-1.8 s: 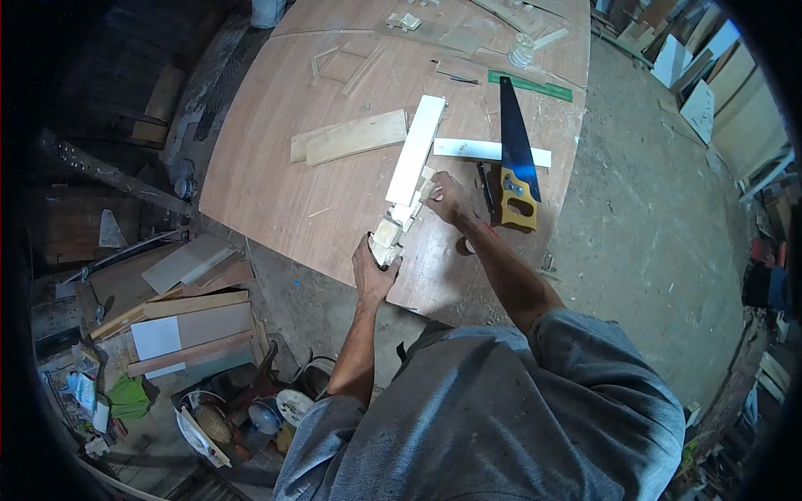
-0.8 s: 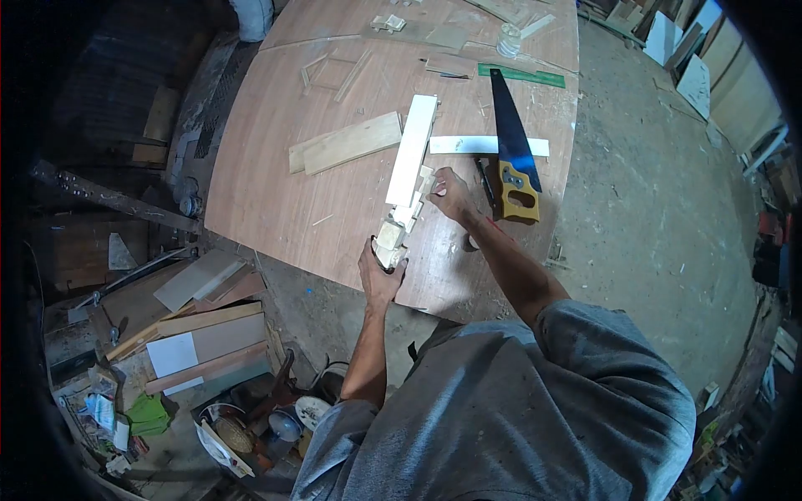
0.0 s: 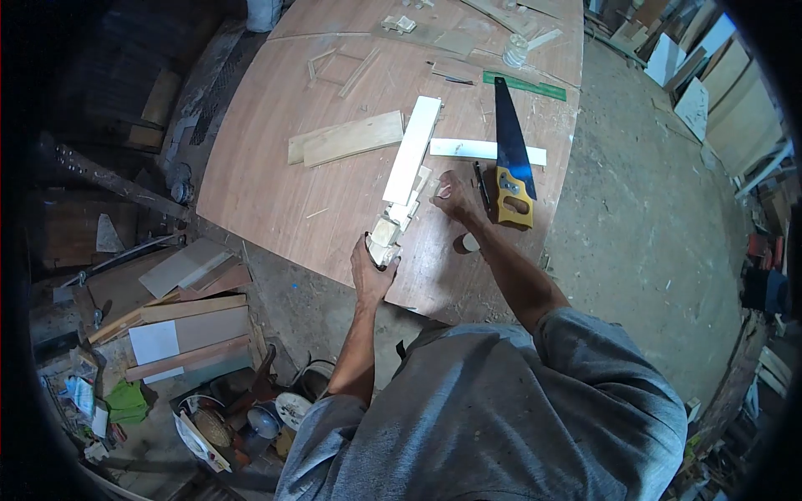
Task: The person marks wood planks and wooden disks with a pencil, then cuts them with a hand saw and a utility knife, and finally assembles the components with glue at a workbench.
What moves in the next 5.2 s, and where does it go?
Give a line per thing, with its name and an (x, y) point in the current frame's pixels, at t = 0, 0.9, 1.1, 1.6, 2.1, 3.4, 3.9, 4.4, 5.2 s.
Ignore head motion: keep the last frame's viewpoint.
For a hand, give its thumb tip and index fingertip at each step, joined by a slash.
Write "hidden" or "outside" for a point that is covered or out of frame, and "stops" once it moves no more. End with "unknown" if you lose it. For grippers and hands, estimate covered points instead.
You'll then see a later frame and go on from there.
white-faced wooden disk: (444, 190) (453, 200) (456, 206) hidden hidden hidden hidden hidden hidden
small plain wooden disk: (390, 254) hidden hidden hidden (405, 262) hidden (408, 247) (402, 241) (400, 242)
right hand: (431, 199)/(442, 181) (448, 204)/(454, 189) (447, 214)/(456, 197) (433, 246)/(435, 225) (406, 271)/(396, 247) (391, 269)/(400, 252) (406, 255)/(415, 236) stops

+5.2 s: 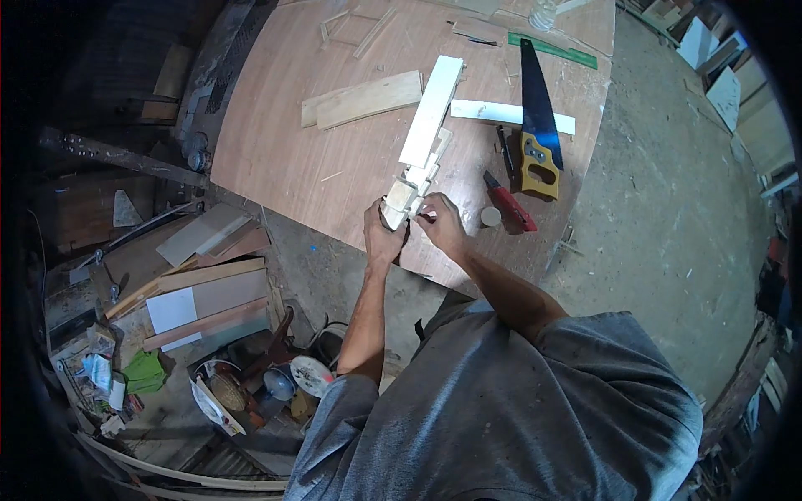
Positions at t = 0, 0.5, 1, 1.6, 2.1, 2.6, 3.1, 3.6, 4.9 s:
white-faced wooden disk: hidden hidden hidden hidden (433, 214) (448, 214) (448, 214) (446, 214) (414, 213)
right hand: (418, 217)/(426, 202) (417, 218)/(425, 203) (413, 219)/(421, 203) (411, 219)/(421, 203) (428, 219)/(434, 201) (450, 226)/(449, 201) (447, 227)/(449, 199) (451, 229)/(449, 201) (415, 213)/(414, 206)

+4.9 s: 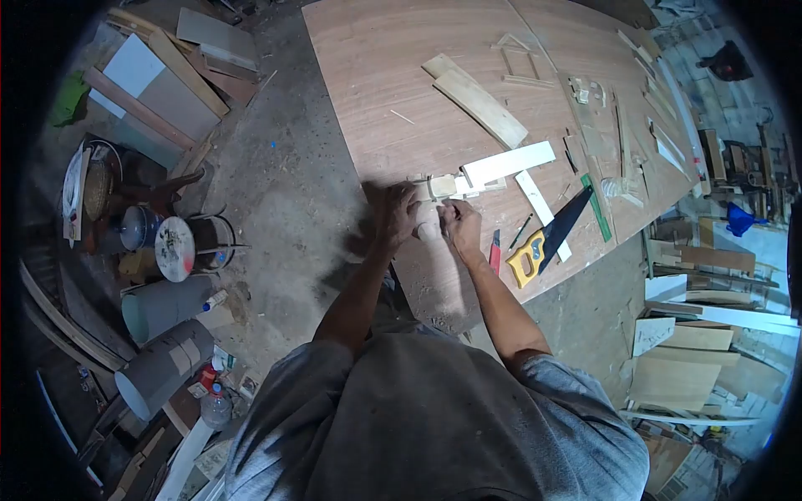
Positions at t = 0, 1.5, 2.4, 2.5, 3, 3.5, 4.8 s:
white-faced wooden disk: (442, 207) hidden hidden hidden hidden (456, 233) (456, 233)
left hand: (417, 202)/(415, 185) (426, 200)/(433, 185) (427, 199)/(432, 185) (427, 198)/(432, 186) (426, 199)/(434, 184) (418, 210)/(418, 191) (430, 249)/(431, 226)
right hand: (446, 207)/(447, 202) (437, 203)/(440, 206) (437, 202)/(440, 205) (437, 202)/(440, 204) (440, 206)/(443, 205) (485, 258)/(485, 250) (492, 319)/(498, 310)

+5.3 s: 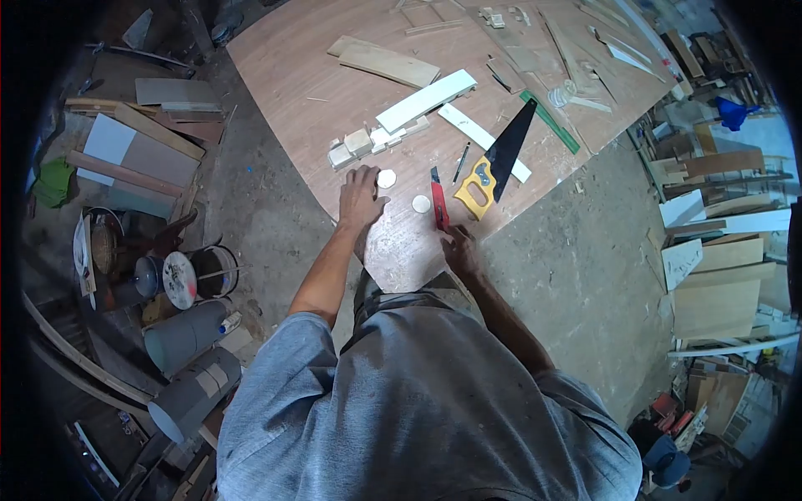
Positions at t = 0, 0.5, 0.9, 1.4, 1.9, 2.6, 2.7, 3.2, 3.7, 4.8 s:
hand saw with yellow handle: (497, 163) (497, 163) (501, 160) (503, 159) (523, 151) (522, 132) stops
narrow white-faced wood plank: (484, 139) (484, 139) (484, 139) (484, 139) (484, 139) (484, 139) (483, 138) (490, 163) (424, 255) (397, 253)
round wooden disk: (421, 204) (414, 213) (416, 212) (402, 225) (388, 239) (361, 240) (363, 236) (363, 251) (373, 239) (473, 258)
left hand: (383, 196)/(376, 170) (375, 210)/(371, 182) (412, 232)/(406, 211) (422, 227)/(421, 213) (393, 246)/(386, 227) (368, 244)/(363, 229) (373, 237)/(367, 224) (372, 246)/(366, 241) (385, 247)/(370, 223) (414, 263)/(419, 237)
right hand: (442, 239)/(445, 227) (421, 220)/(414, 201) (492, 181)/(514, 186) (501, 208)/(516, 205) (558, 192)/(567, 184) (547, 160)/(559, 154) (513, 163)/(524, 148) (499, 199)/(511, 191) (456, 280)/(454, 258) (466, 266)/(474, 248)

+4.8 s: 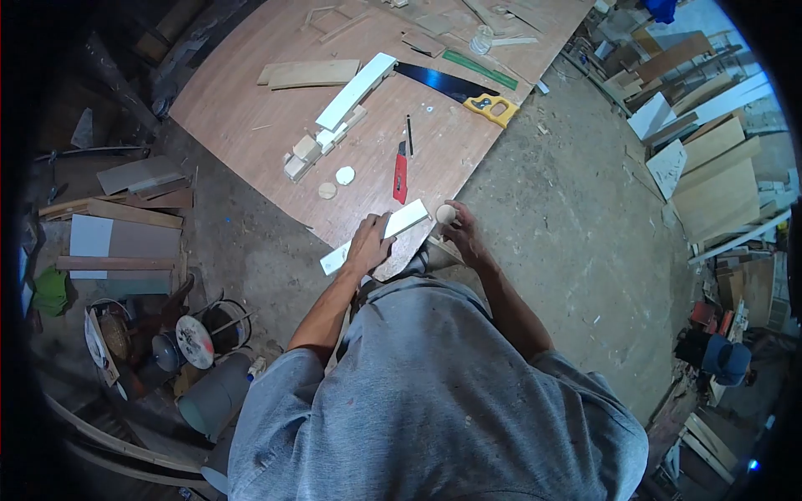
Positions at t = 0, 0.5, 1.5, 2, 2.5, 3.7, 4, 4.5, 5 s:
narrow white-faced wood plank: (375, 237) (365, 237) (362, 237) (363, 226) (372, 215) (390, 235) (387, 241) (375, 238) (367, 232)
round wooden disk: (446, 214) (399, 184) (375, 178) (394, 156) (360, 166) (363, 188) (360, 197) (358, 192) (419, 190)
left hand: (392, 240)/(389, 213) (356, 208)/(368, 198) (359, 203)/(367, 192) (357, 191)/(360, 173) (349, 183)/(358, 165) (304, 188)/(313, 184) (319, 213)/(313, 190) (314, 205)/(322, 183) (281, 195)/(289, 179)
right hand: (441, 223)/(443, 204) (397, 196)/(398, 171) (372, 194)/(372, 160) (380, 165)/(396, 147) (360, 185)/(365, 159) (360, 204)/(366, 186) (357, 216)/(362, 193) (357, 210)/(361, 190) (430, 194)/(412, 180)

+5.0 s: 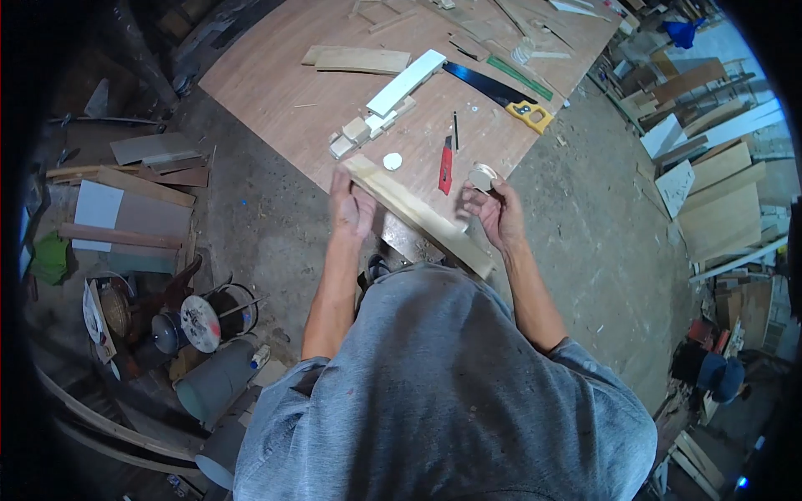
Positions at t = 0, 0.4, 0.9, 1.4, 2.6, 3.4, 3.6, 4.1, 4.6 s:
narrow white-faced wood plank: (419, 215) (397, 178) (409, 186) (441, 200) (415, 200) (384, 190) (377, 194) (380, 184) (396, 172)
round wooden disk: (482, 178) (482, 176) (469, 142) (434, 166) (469, 197) (483, 238) (479, 244) (481, 225) (483, 232)
left hand: (343, 166)/(352, 153) (314, 170)/(318, 160) (337, 209)/(347, 200) (430, 198)/(436, 182) (372, 147)/(381, 133) (291, 154)/(306, 143) (285, 158)/(303, 147) (283, 160)/(303, 145) (304, 146)/(323, 129)
right hand: (496, 182)/(477, 168) (497, 182)/(477, 169) (492, 142)/(465, 135) (445, 162)/(425, 161) (460, 213)/(466, 176) (455, 240)/(460, 220) (458, 242)/(457, 224) (461, 232)/(453, 217) (473, 221)/(475, 211)

